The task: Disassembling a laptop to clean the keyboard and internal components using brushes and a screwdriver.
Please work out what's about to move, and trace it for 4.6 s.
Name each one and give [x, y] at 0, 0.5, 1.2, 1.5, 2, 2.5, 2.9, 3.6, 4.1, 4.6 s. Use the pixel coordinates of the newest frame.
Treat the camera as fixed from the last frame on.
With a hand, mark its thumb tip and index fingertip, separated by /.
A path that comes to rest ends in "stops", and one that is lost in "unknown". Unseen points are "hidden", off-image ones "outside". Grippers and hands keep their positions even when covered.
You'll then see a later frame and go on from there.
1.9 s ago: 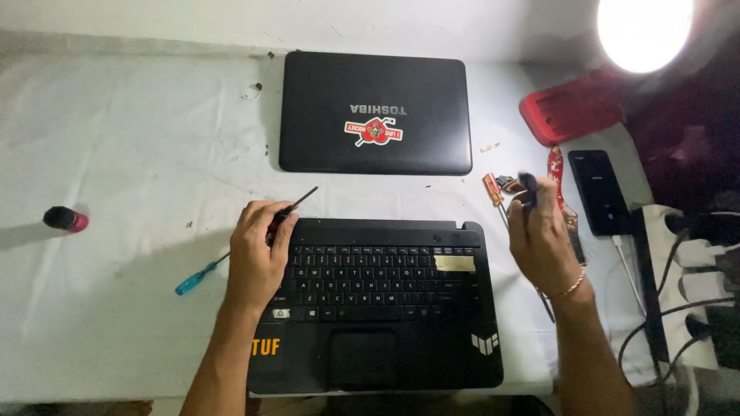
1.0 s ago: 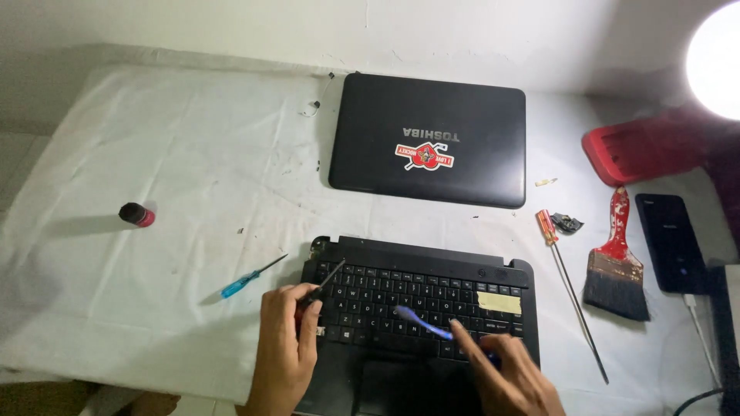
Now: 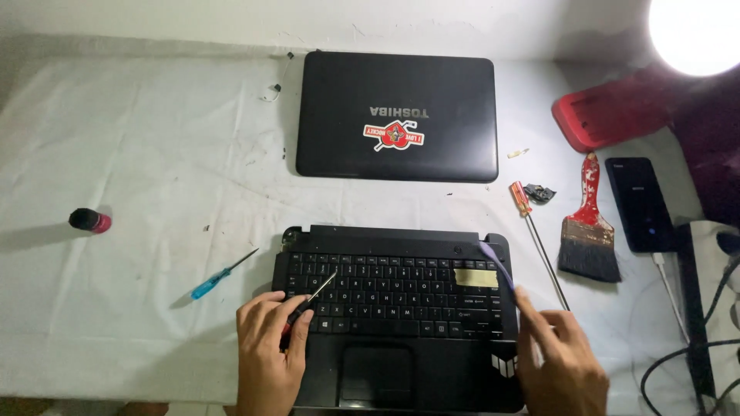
red and black handled screwdriver: [302, 307] [301, 305] [294, 305] [295, 304] [296, 306] [292, 307] [295, 308] [290, 304] [294, 304] [265, 318]
blue toothbrush: [508, 278] [451, 298] [469, 298] [489, 313] [456, 351] [534, 339] [505, 327] [489, 291] [574, 205] [632, 201]
red-handled paintbrush: [589, 222] [589, 222] [589, 222] [589, 222] [589, 222] [589, 222] [589, 222] [589, 222] [588, 217] [633, 231]
left hand: [309, 316]/[305, 298] [307, 315]/[305, 295] [302, 316]/[294, 298] [305, 314]/[295, 297] [305, 312]/[297, 296] [302, 313]/[294, 297] [303, 316]/[296, 298] [301, 310]/[294, 300] [302, 312]/[294, 302] [276, 313]/[281, 310]
right hand: [524, 323]/[520, 283] [479, 341]/[466, 303] [493, 341]/[484, 306] [508, 358]/[503, 321] [485, 398]/[474, 364] [552, 390]/[547, 348] [527, 382]/[522, 340] [510, 332]/[504, 293] [554, 216]/[598, 205] [614, 219]/[651, 230]

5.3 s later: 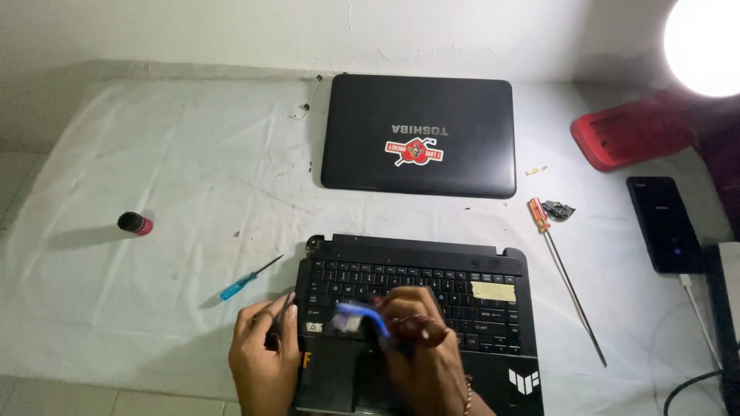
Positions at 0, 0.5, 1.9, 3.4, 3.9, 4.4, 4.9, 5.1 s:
blue toothbrush: [372, 317] [428, 295] [327, 247] [608, 213] [572, 246] [607, 334] [558, 366] [405, 381]
red-handled paintbrush: [410, 330] [439, 309] [357, 266] [595, 237] [562, 264] [586, 350] [553, 348] [427, 359]
right hand: [376, 323]/[385, 314] [419, 311]/[414, 307] [346, 270]/[353, 258] [584, 232]/[583, 223] [551, 259]/[541, 243] [568, 337]/[546, 332] [563, 370]/[506, 335] [416, 349]/[391, 340]

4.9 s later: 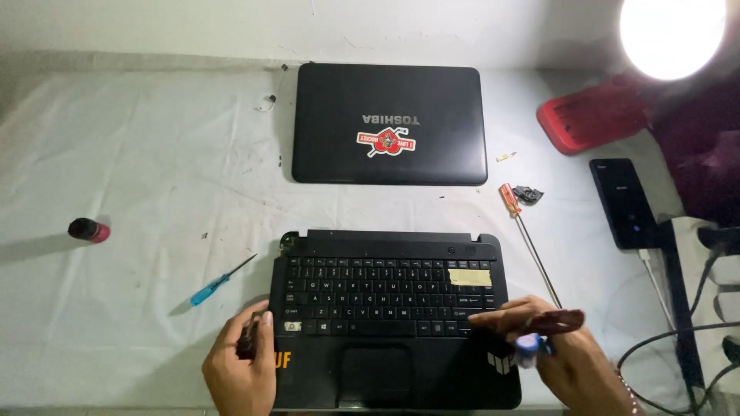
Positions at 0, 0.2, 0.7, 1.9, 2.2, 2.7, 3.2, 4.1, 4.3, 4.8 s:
red and black handled screwdriver: [249, 335] [249, 336] [240, 339] [247, 314] [252, 312] [253, 312] [256, 311] [242, 314] [240, 311] [245, 317]
blue toothbrush: [532, 344] [385, 374] [387, 309] [577, 265] [619, 254] [632, 258] [605, 288] [540, 259] [561, 252] [535, 255]
red-handled paintbrush: [526, 328] [406, 350] [398, 320] [519, 289] [564, 277] [581, 301] [571, 327] [539, 298] [542, 298] [543, 291]
left hand: [267, 316]/[264, 308] [265, 319]/[265, 308] [253, 321]/[253, 308] [259, 315]/[247, 298] [260, 316]/[250, 300] [262, 317]/[246, 303] [261, 314]/[250, 308] [250, 319]/[237, 305] [244, 318]/[233, 305] [249, 320]/[238, 311]
right hand: [536, 348]/[482, 319] [395, 340]/[369, 333] [414, 321]/[398, 301] [533, 270]/[518, 276] [574, 261]/[567, 264] [592, 276]/[570, 294] [576, 308]/[561, 318] [539, 277]/[557, 303] [557, 284]/[568, 280] [535, 295]/[549, 273]

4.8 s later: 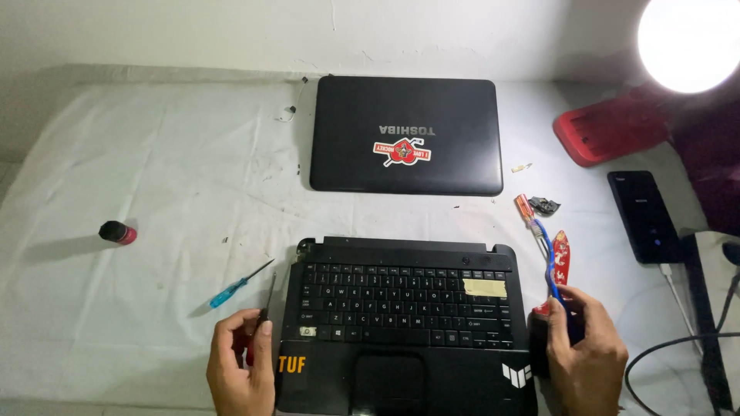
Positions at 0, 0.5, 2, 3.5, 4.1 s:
red and black handled screwdriver: [261, 321] [384, 380] [543, 280] stops
blue toothbrush: [550, 268] [536, 278] stops
small blue screwdriver: [240, 283] [240, 283] [241, 282] [554, 355] [541, 331]
left hand: [266, 325]/[255, 315] [392, 382]/[385, 366] [243, 320]/[220, 300] [459, 362]/[468, 333] [457, 362]/[467, 335]
right hand: [551, 308]/[565, 287] [486, 353]/[481, 339] [548, 299]/[571, 285] [541, 351]/[552, 342] [531, 330]/[533, 326]

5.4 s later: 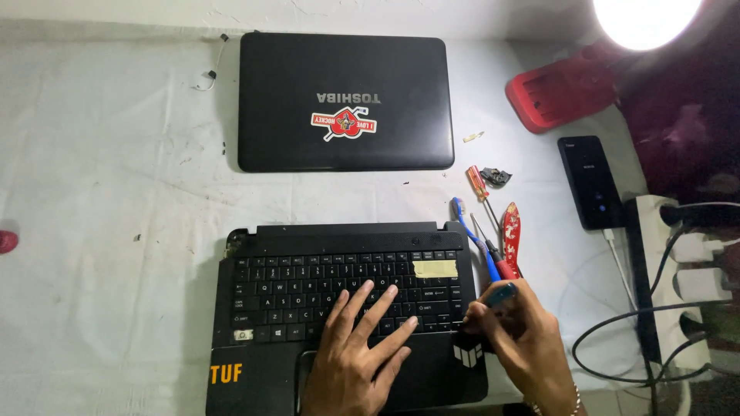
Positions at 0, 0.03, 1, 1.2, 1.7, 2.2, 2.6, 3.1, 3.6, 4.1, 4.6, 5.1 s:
small blue screwdriver: [488, 303] [487, 301] [499, 364] [491, 371] [488, 363] [300, 327] [270, 321] [242, 312] [237, 345] [232, 384] [468, 332] [461, 293]
black laptop keyboard: [347, 296] [347, 296] [347, 296] [347, 296] [347, 296] [347, 296] [347, 296] [347, 296] [347, 296] [350, 302] [363, 284] [360, 280]
left hand: [408, 350]/[417, 319] [408, 351]/[417, 319] [403, 334]/[406, 292] [401, 332]/[403, 292] [374, 325]/[365, 285] [206, 348]/[215, 309] [201, 346]/[214, 307] [201, 344]/[216, 310] [197, 346]/[216, 310] [222, 354]/[237, 310] [236, 319]/[238, 291] [245, 316]/[245, 286]
right hand: [475, 312]/[487, 272] [474, 310]/[483, 280] [483, 359]/[479, 346] [470, 388]/[469, 348] [479, 381]/[484, 355] [283, 345]/[283, 331] [251, 336]/[256, 330] [223, 332]/[250, 327] outside/[218, 386] outside/[219, 396] [441, 374]/[435, 328] [443, 302]/[438, 293]

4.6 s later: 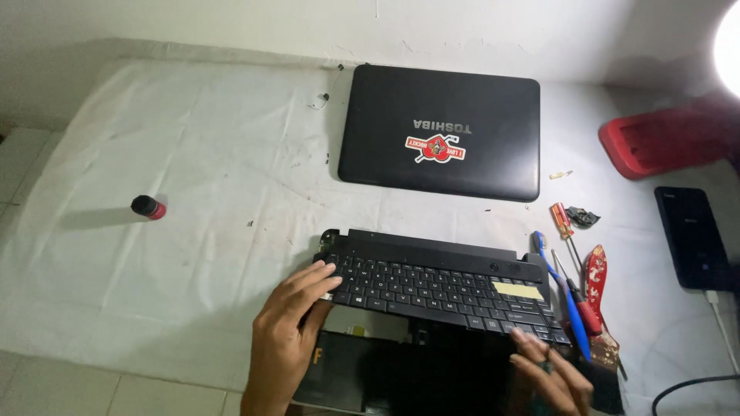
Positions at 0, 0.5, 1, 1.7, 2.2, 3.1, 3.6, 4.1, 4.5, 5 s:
small blue screwdriver: [543, 363] [541, 321] [546, 341] [597, 354] [590, 354] [430, 280] [421, 282] [452, 277] [454, 305] [560, 322]
black laptop keyboard: [437, 297] [435, 293] [427, 302] [444, 314] [425, 363] [429, 356] [426, 359] stops
left hand: [332, 303]/[339, 278] [339, 302]/[346, 275] [309, 316]/[316, 269] [330, 311]/[321, 266] [332, 355]/[337, 348] [322, 361]/[338, 346] [320, 356]/[338, 352] [317, 365]/[339, 352] [317, 354]/[338, 356] [322, 358]/[332, 344]
right hand: [511, 399]/[508, 353] [519, 327]/[518, 317] [504, 365]/[530, 314] [550, 360]/[572, 340] [597, 384]/[564, 375] [439, 306]/[438, 306] [427, 306]/[434, 307] [456, 297]/[452, 291] [447, 329]/[452, 322] [540, 348]/[550, 340]

